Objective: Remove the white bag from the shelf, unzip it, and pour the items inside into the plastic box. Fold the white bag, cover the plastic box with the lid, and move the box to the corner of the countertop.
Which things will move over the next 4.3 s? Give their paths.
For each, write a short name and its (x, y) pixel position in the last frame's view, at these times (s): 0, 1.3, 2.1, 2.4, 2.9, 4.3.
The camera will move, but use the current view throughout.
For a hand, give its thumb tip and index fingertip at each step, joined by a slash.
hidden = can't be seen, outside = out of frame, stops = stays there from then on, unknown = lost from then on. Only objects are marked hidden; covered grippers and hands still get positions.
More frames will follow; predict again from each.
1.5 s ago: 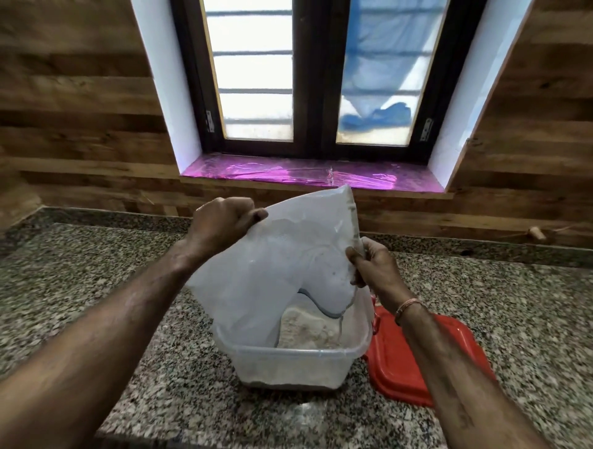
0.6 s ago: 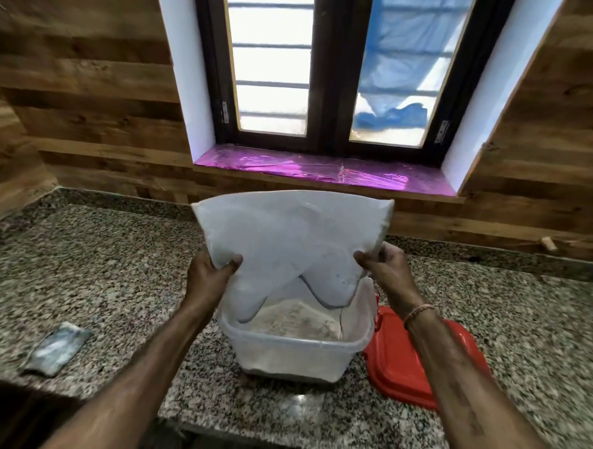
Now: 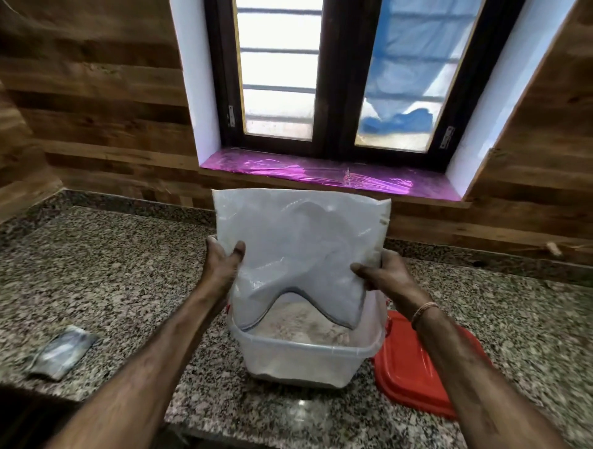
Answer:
white zip bag: (298, 252) (178, 237) (174, 286) stops
red lid: (424, 366) (424, 366) (424, 366) (424, 366) (424, 366) (494, 305)
left hand: (246, 241)/(234, 236) (124, 232)/(117, 232) (148, 254)/(137, 245) (190, 216)/(180, 206) (365, 275)/(342, 259) (414, 289)/(376, 276)
right hand: (353, 264)/(356, 258) (224, 215)/(233, 217) (209, 273)/(232, 263) (217, 213)/(235, 204) (420, 273)/(433, 270) (540, 319)/(557, 325)

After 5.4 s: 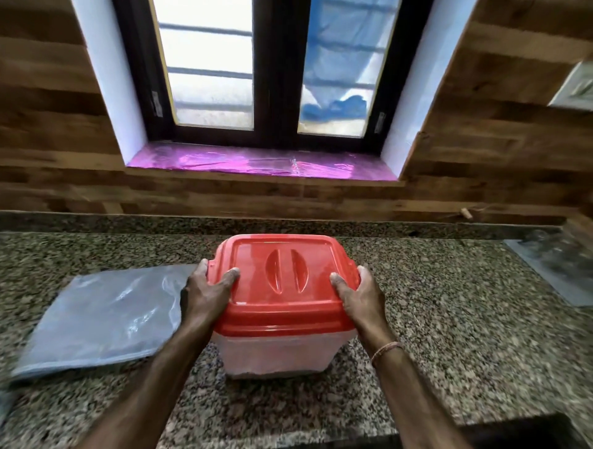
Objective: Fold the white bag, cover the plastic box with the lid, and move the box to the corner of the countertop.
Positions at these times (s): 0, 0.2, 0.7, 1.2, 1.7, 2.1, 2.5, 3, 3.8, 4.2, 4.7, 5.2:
white zip bag: (113, 317) (113, 317) (113, 317) (113, 317) (113, 317) (113, 317) (113, 317) (113, 317) (135, 309) (141, 314) (149, 318) (153, 325)
clear plastic box: (281, 350) (281, 350) (281, 350) (281, 350) (287, 333) (306, 261) (306, 251) (298, 245) stops
red lid: (285, 278) (286, 282) (286, 284) (285, 285) (292, 266) (309, 211) (309, 202) stops
left hand: (234, 263)/(208, 255) (234, 267)/(212, 259) (238, 272)/(211, 287) (231, 271)/(209, 261) (245, 253)/(235, 267) (277, 203)/(269, 216) (275, 192)/(271, 198) (240, 215)/(214, 220) (75, 322)/(57, 335) (67, 330)/(58, 338) (126, 386)/(125, 386) (114, 367)/(99, 398)
right hand: (332, 269)/(348, 265) (336, 275)/(354, 269) (331, 277)/(365, 280) (343, 273)/(350, 276) (337, 258)/(342, 269) (340, 204)/(342, 216) (340, 195)/(341, 209) (317, 197)/(337, 181) (189, 315)/(196, 325) (217, 323)/(220, 331) (188, 327)/(188, 339) (197, 337)/(205, 339)

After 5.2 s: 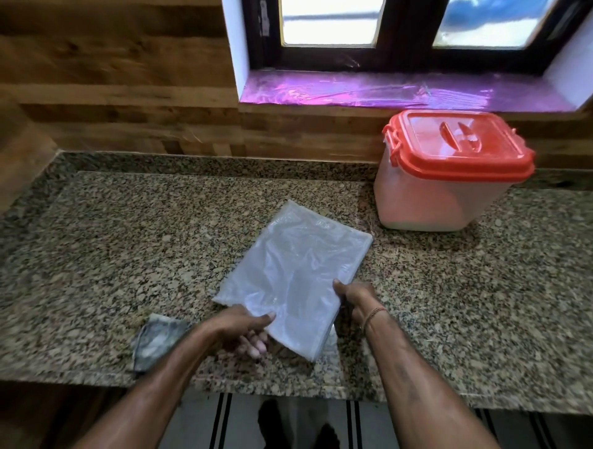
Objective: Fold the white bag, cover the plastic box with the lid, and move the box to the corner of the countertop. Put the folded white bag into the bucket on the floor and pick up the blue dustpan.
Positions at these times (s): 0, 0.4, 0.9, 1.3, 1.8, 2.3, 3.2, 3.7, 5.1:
white zip bag: (295, 276) (303, 293) (304, 276) (291, 241) (293, 299) (305, 293) (288, 282) (288, 284) outside
left hand: (272, 314)/(263, 339) (260, 269)/(248, 278) (257, 240)/(254, 252) (243, 252)/(229, 268) (250, 313)/(237, 327) (277, 313)/(260, 296) (263, 266)/(257, 281) (260, 290)/(253, 294) outside
right hand: (327, 288)/(332, 290) (340, 295)/(342, 297) (360, 248)/(353, 265) (346, 247)/(348, 256) (342, 311)/(358, 321) (317, 304)/(315, 305) (320, 278)/(320, 286) (318, 281)/(328, 297) outside

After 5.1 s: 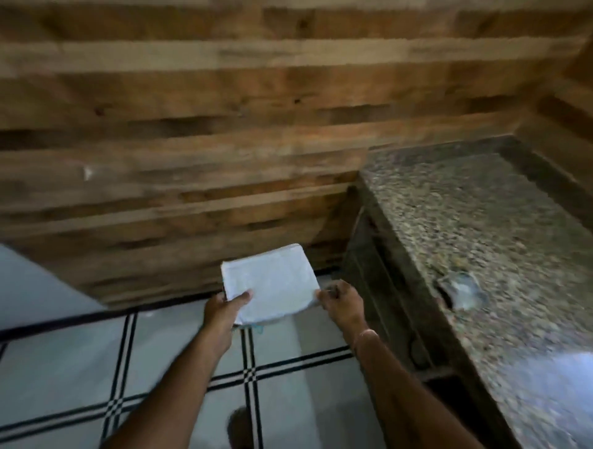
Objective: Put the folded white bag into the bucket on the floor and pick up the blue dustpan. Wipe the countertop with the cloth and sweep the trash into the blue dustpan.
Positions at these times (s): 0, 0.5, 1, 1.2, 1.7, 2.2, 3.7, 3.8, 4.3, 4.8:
white zip bag: (270, 283) (221, 297) (229, 299) (232, 297) (252, 293) (253, 281) hidden hidden hidden hidden
small grey cloth: (461, 291) hidden hidden hidden hidden hidden (468, 291) (468, 292) (493, 291) (475, 318)
blue dustpan: hidden (251, 280) (251, 280) (260, 286) (292, 299) (285, 288) outside outside outside (460, 430)
left hand: (253, 295)/(249, 292) (212, 302)/(207, 308) (223, 305)/(220, 306) (225, 303)/(222, 305) (249, 297)/(246, 300) (253, 286)/(247, 285) (472, 302)/(474, 283) (476, 306)/(476, 286) (494, 292)/(496, 281) (476, 325)/(484, 315)
right hand: (315, 293)/(321, 293) (265, 300)/(266, 307) (249, 316)/(254, 323) (269, 320)/(268, 325) (302, 344)/(299, 344) (295, 334)/(296, 342) outside outside outside outside

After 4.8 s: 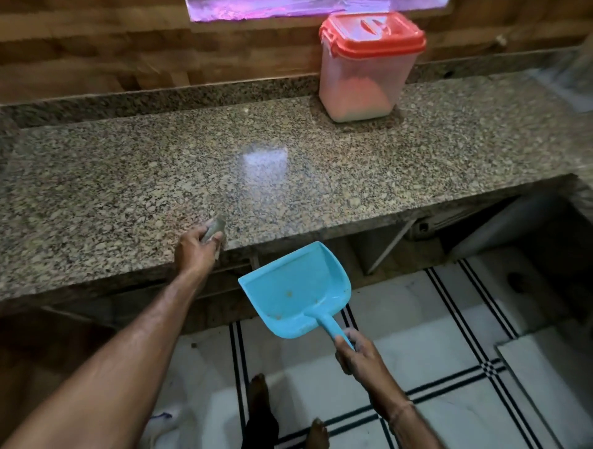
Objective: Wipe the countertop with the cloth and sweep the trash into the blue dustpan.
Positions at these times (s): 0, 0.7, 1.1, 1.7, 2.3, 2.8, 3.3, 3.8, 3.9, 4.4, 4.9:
small grey cloth: (213, 229) (266, 212) (235, 192) (317, 184) (327, 173) (340, 158) (364, 159) (390, 165) (392, 153) (440, 173) (461, 174)
blue dustpan: (296, 290) (291, 280) (308, 266) (345, 254) (381, 241) (370, 239) (375, 233) (390, 237) (391, 236) (407, 241) (412, 243)
left hand: (219, 232)/(211, 222) (267, 208)/(265, 217) (229, 193)/(224, 203) (324, 178)/(318, 195) (331, 170)/(325, 183) (343, 154)/(340, 170) (366, 156)/(362, 168) (387, 160)/(383, 171) (394, 152)/(387, 164) (448, 169)/(441, 180) (467, 171)/(463, 181)
right hand: (335, 335)/(340, 352) (306, 317)/(308, 326) (324, 306)/(323, 307) (363, 288)/(361, 287) (398, 274)/(394, 271) (377, 262)/(376, 263) (377, 257)/(374, 256) (398, 262)/(394, 264) (402, 263)/(399, 265) (424, 269)/(423, 276) (434, 274)/(434, 279)

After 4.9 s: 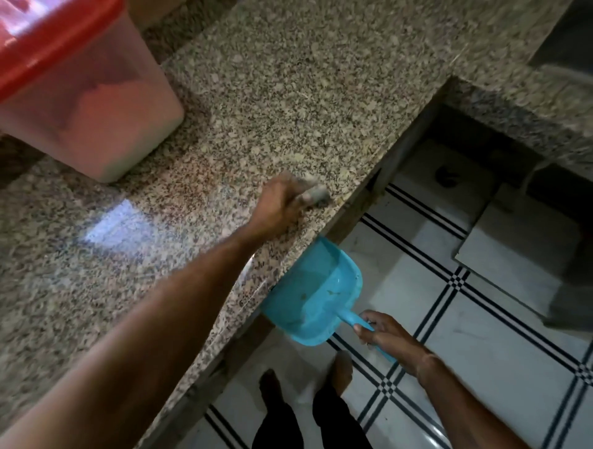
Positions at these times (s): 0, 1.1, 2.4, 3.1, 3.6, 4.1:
small grey cloth: (313, 193) (263, 269) (255, 293) (180, 337) (236, 278) (263, 285)
blue dustpan: (313, 293) (311, 303) (302, 324) (301, 341) (297, 347) (293, 348)
left hand: (318, 186)/(322, 199) (259, 262)/(267, 257) (252, 292)/(252, 288) (170, 339)/(173, 337) (225, 281)/(229, 284) (253, 284)/(254, 295)
right hand: (355, 326)/(358, 331) (342, 354)/(342, 359) (355, 361)/(360, 369) (351, 375)/(354, 380) (350, 385)/(353, 387) (347, 377)/(347, 380)

